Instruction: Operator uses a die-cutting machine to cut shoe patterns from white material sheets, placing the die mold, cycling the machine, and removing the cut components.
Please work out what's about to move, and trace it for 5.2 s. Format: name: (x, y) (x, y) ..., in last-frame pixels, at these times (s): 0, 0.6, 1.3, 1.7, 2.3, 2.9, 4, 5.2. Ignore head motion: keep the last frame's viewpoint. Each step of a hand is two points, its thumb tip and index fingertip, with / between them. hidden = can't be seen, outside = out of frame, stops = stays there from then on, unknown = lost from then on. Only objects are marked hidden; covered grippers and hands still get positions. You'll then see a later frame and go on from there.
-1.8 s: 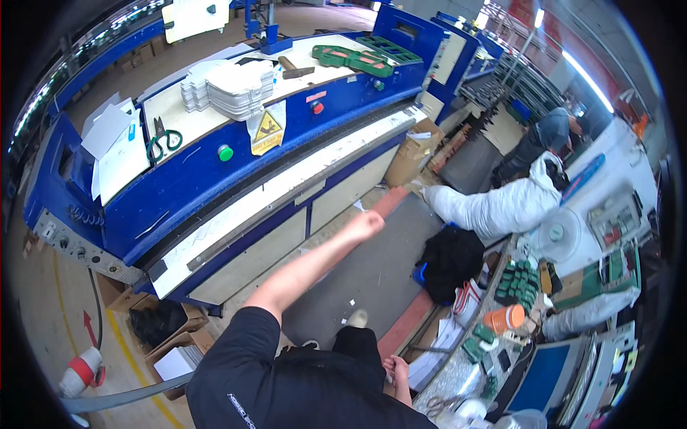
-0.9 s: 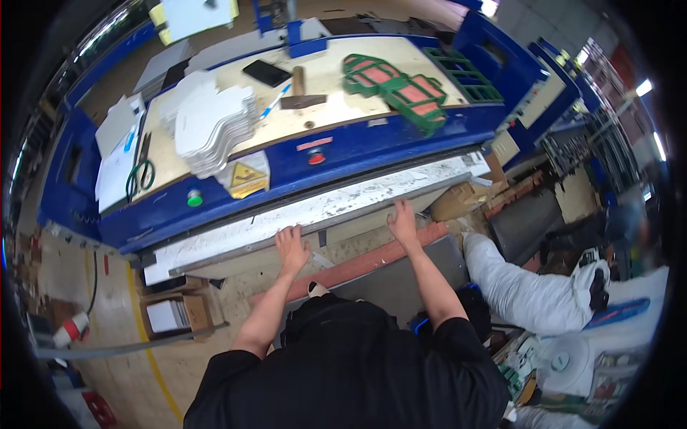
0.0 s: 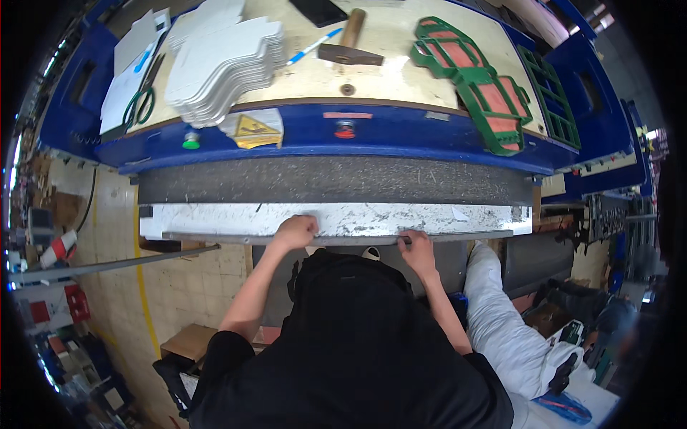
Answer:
green and red cutting die: (472, 82) (472, 82) (472, 82) (472, 82) (472, 82) (469, 77) (171, 202) (173, 198)
large white material sheet: hidden (331, 170) (327, 167) (302, 188) (293, 196) (297, 174) stops
sliding press table with dark mat and white front edge: (343, 204) (329, 237) stops
left hand: (312, 237)/(314, 228) (306, 178)/(309, 173) (291, 183)/(286, 177) (276, 229)/(275, 233) (176, 211)/(161, 203) (179, 206)/(165, 200) (171, 217)/(161, 204) (178, 210)/(168, 193)
right hand: (403, 241)/(405, 230) (384, 237)/(381, 234) (407, 177)/(402, 180) (394, 225)/(387, 228) (405, 200)/(408, 220) (454, 90)/(477, 56) (198, 215)/(181, 186) (248, 207)/(252, 183)

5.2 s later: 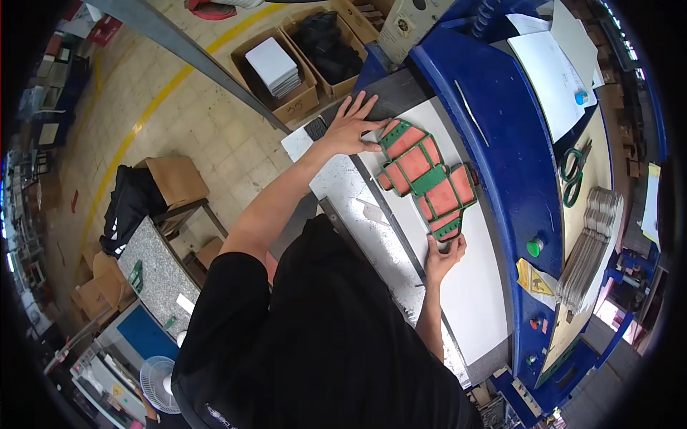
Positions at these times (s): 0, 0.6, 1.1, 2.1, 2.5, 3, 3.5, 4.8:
green and red cutting die: (427, 180) (431, 180) (471, 163) (471, 163) (471, 163) (471, 163) (452, 158) (452, 252)
sliding press table with dark mat and white front edge: (384, 247) (384, 247) (404, 223) (466, 208) (465, 215) (428, 219) (376, 265) (376, 265)
left hand: (379, 151)/(390, 123) (376, 152)/(388, 121) (388, 199)/(385, 196) (441, 191)/(438, 181) (440, 190)/(438, 179) (409, 204)/(402, 197) (373, 142)/(415, 99) (354, 153)/(402, 120)
right hand: (430, 237)/(453, 231) (426, 241)/(453, 231) (496, 263)/(485, 262) (447, 242)/(461, 241) (449, 242)/(460, 243) (418, 266)/(432, 258) (386, 152)/(423, 123) (391, 269)/(440, 230)

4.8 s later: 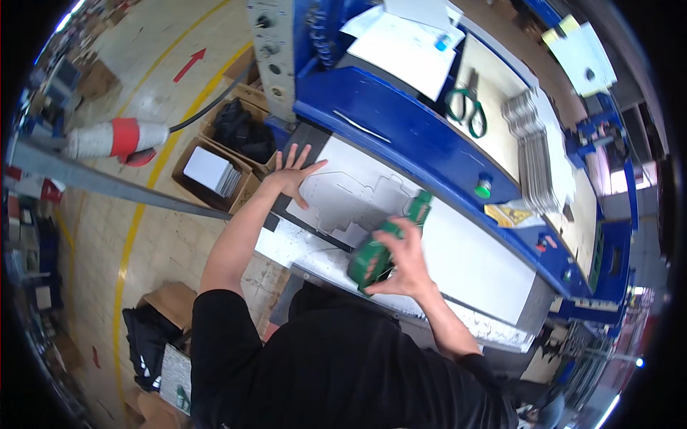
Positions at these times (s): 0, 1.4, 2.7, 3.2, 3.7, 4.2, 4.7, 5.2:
green and red cutting die: (389, 241) (477, 253) (461, 246) (475, 237) (484, 232) (487, 226) stops
sliding press table with dark mat and white front edge: (381, 281) (381, 281) (381, 281) (381, 281) (381, 281) (381, 281) (415, 251) (426, 228)
left hand: (302, 211)/(325, 163) (368, 298)/(355, 298) (397, 230)/(394, 213) (395, 232)/(395, 213) (397, 220)/(398, 204) (396, 218)/(398, 201) (402, 244)/(397, 244) (415, 227)/(407, 229)
right hand: (372, 283)/(388, 231) (457, 276)/(472, 249) (456, 268)/(473, 249) (454, 270)/(473, 249) (456, 262)/(476, 240) (474, 260)/(486, 247) (573, 280)/(564, 285) (553, 277)/(546, 272)

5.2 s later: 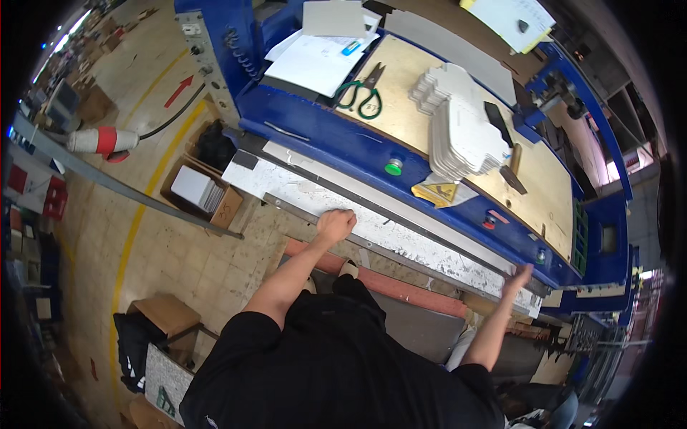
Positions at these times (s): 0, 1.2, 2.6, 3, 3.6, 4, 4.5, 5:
green and red cutting die: (389, 196) (389, 196) (459, 276) (450, 292) (444, 289) (438, 287) stops
sliding press table with dark mat and white front edge: (384, 227) (374, 249) (365, 310) stops
left hand: (355, 219)/(348, 222) (341, 250)/(335, 251) (361, 222)/(360, 220) (370, 271)/(371, 253) (396, 287)/(402, 256) (396, 289)/(398, 262) stops
right hand: (526, 265)/(520, 262) (392, 286)/(405, 280) (477, 299)/(494, 297) (491, 303)/(471, 299) (452, 316)/(464, 300) stops

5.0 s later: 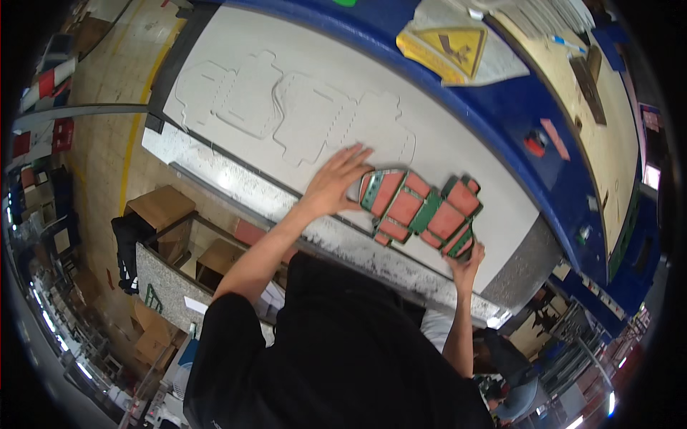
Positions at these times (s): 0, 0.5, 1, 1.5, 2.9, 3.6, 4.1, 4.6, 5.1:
green and red cutting die: (424, 212) (430, 203) (429, 210) (428, 211) (404, 208) stops
sliding press table with dark mat and white front edge: (327, 223) (327, 223) (327, 223) (327, 223) (363, 208) (372, 208) (363, 209) (362, 169) (367, 151)
right hand: (443, 257)/(471, 234) (447, 246)/(474, 227) (448, 247)/(475, 227) (444, 255)/(473, 233) (547, 309)/(549, 305) (396, 264)/(418, 257) (390, 257)/(415, 253) (417, 250)/(436, 246) (554, 279)/(556, 265)

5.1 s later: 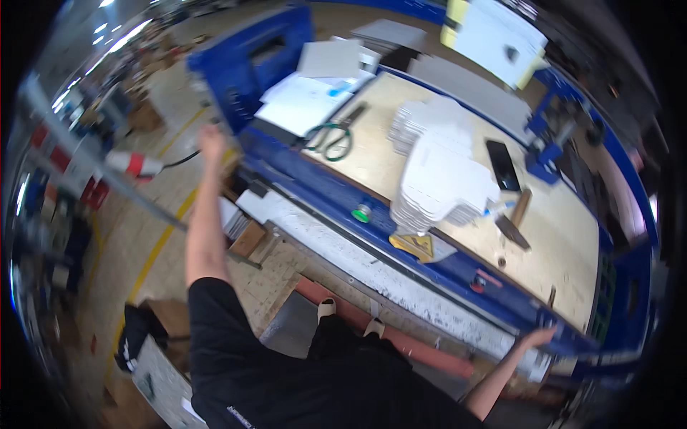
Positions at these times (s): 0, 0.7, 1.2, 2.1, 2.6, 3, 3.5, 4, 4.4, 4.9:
green and red cutting die: (428, 302) (428, 302) (428, 302) (428, 302) (428, 302) (451, 284) (473, 282) (519, 324) (495, 314) (501, 303)
sliding press table with dark mat and white front edge: (386, 277) (386, 277) (395, 259) (377, 279) (366, 324) (387, 327) stops
left hand: (211, 124)/(209, 125) (197, 83)/(203, 96) (201, 81)/(196, 84) (230, 93)/(227, 94) (209, 90)/(204, 83) (365, 230)/(368, 215) (392, 257)/(391, 241) (452, 314)/(457, 301) (455, 315)/(458, 295) (472, 334)/(476, 307)
right hand: (555, 324)/(553, 315) (547, 324)/(540, 319) (434, 294)/(427, 298) (423, 319)/(415, 321) (436, 316)/(445, 311) (413, 291)/(420, 254) (456, 303)/(457, 263) (556, 311)/(550, 318) (523, 315)/(513, 328) (508, 312)/(506, 315)

